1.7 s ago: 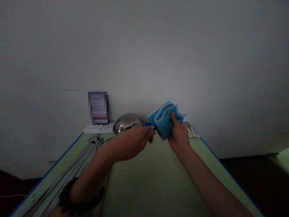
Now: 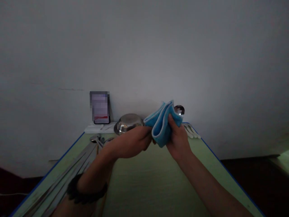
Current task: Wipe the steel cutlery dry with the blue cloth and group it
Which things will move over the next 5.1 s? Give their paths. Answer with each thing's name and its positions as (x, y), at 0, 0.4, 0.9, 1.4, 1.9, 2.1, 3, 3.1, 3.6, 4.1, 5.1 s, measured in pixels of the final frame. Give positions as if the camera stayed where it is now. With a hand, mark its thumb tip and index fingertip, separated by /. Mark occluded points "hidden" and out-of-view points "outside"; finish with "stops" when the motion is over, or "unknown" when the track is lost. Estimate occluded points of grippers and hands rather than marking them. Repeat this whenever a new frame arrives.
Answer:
blue cloth: (163, 123) (172, 115) (159, 124) (175, 117) (172, 121) (171, 123) (173, 121) (171, 123) (162, 144) (154, 155) (157, 151)
long steel spoon: (162, 122) (156, 125) (165, 121) (165, 125) (158, 122) (157, 126) (150, 119) (149, 118) (146, 114) (162, 124) (179, 129)
left hand: (155, 136)/(152, 145) (147, 131)/(148, 140) (156, 137)/(155, 146) (161, 137)/(152, 150) (151, 128)/(142, 140) (152, 130)/(141, 143) (162, 131)/(151, 146) (164, 132)/(155, 148) (142, 119)/(134, 132) (157, 128)/(153, 146) (159, 154)/(158, 154)
right hand: (170, 114)/(164, 114) (179, 110)/(175, 109) (167, 116)/(163, 119) (179, 110)/(176, 111) (174, 112)/(170, 111) (172, 112)/(172, 123) (178, 115)/(172, 120) (175, 116)/(171, 121) (158, 134)/(159, 136) (165, 121)/(159, 120) (179, 130)/(178, 130)

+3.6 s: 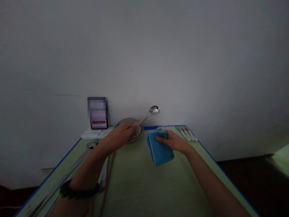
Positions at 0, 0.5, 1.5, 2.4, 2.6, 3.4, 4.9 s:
blue cloth: (160, 148) (152, 160) (155, 155) (143, 152) (143, 152) (142, 162) (141, 145)
long steel spoon: (144, 120) (160, 129) (177, 132) (179, 139) stops
long steel spoon: hidden hidden hidden hidden hidden (97, 145) (125, 110)
left hand: (140, 123)/(133, 137) (155, 133)/(152, 150) (157, 158)/(157, 158) (104, 158)/(98, 160) unknown
right hand: (157, 138)/(157, 140) (163, 126)/(157, 124) (177, 133)/(176, 133) (137, 155)/(137, 151) (138, 155)/(137, 152) (145, 156)/(144, 159) (152, 117)/(138, 126)

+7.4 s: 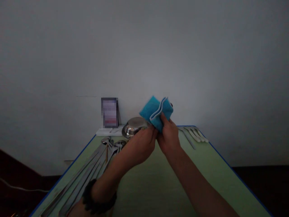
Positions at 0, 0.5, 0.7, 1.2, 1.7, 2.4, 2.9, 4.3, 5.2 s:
blue cloth: (157, 112) (160, 112) (161, 112) (163, 109) (160, 117) (165, 125) (173, 107) (133, 101) (174, 102)
long steel spoon: (157, 124) (161, 126) (160, 123) (154, 124) (151, 129) (154, 132) (157, 121) (136, 111) (162, 125)
left hand: (158, 131)/(159, 137) (160, 129)/(154, 144) (160, 130)/(157, 141) (153, 129)/(146, 141) (146, 132)/(141, 142) (147, 135)/(144, 144) (148, 125)/(145, 142) (128, 118)/(131, 125) (163, 129)/(155, 142)

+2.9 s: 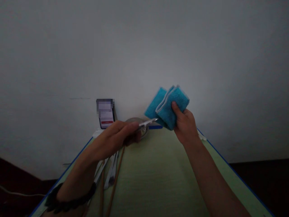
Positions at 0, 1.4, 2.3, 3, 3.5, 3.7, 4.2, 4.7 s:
blue cloth: (168, 107) (128, 102) (168, 102) (168, 127) (162, 129) (160, 118) (156, 138) (161, 103)
long steel spoon: (150, 122) (131, 112) (156, 126) (146, 126) (138, 128) (136, 126) (137, 132) (147, 120)
left hand: (141, 126)/(139, 144) (123, 120)/(126, 126) (156, 130)/(149, 144) (135, 113)/(136, 132) (133, 119)/(123, 136) (128, 118)/(119, 134) (134, 123)/(131, 138) (142, 123)/(133, 138)
right hand: (173, 102)/(168, 103) (133, 99)/(130, 102) (172, 98)/(164, 97) (166, 127)/(166, 121) (162, 131)/(162, 134) (160, 123)/(164, 126) (161, 136)/(156, 142) (167, 102)/(165, 102)

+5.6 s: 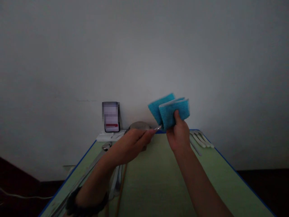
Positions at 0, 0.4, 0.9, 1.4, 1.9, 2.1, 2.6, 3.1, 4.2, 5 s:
blue cloth: (169, 111) (159, 116) (148, 143) (151, 141) (156, 146) (156, 146) (155, 143) (151, 126) (159, 119) (165, 117)
long steel spoon: (158, 128) (158, 124) (143, 121) (146, 121) (144, 125) (144, 127) (146, 127) (155, 132) stops
left hand: (156, 131)/(146, 147) (144, 122)/(141, 142) (134, 117)/(135, 117) (138, 118)/(138, 118) (129, 116)/(130, 115) (126, 115)/(127, 115) (135, 119)/(136, 119) (142, 117)/(139, 119) (156, 135)/(152, 148) (151, 138)/(151, 150)
right hand: (174, 111)/(169, 111) (162, 115)/(158, 119) (151, 135)/(152, 140) (152, 133)/(156, 140) (155, 137)/(158, 143) (156, 137)/(161, 143) (157, 136)/(162, 142) (156, 119)/(155, 124) (165, 115)/(162, 116) (171, 115)/(168, 117)

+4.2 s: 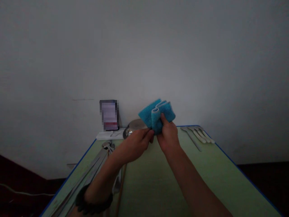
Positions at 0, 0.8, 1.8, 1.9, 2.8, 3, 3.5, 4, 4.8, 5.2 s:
blue cloth: (157, 115) (165, 113) (162, 115) (160, 115) (164, 114) (165, 114) (158, 141) (149, 156) stops
long steel spoon: (153, 131) (153, 129) (153, 128) (152, 129) (151, 127) (146, 124) (126, 116) (176, 128) (193, 133) (193, 136)
left hand: (155, 132)/(151, 145) (150, 136)/(150, 148) (150, 137)/(139, 152) (151, 138)/(140, 152) (141, 133)/(128, 146) (134, 127)/(123, 141) (114, 113)/(107, 129) (169, 133)/(167, 147) (180, 159)/(181, 168) (180, 160)/(181, 169)
right hand: (164, 111)/(161, 113) (170, 112)/(167, 113) (167, 112)/(167, 113) (163, 114)/(165, 115) unknown

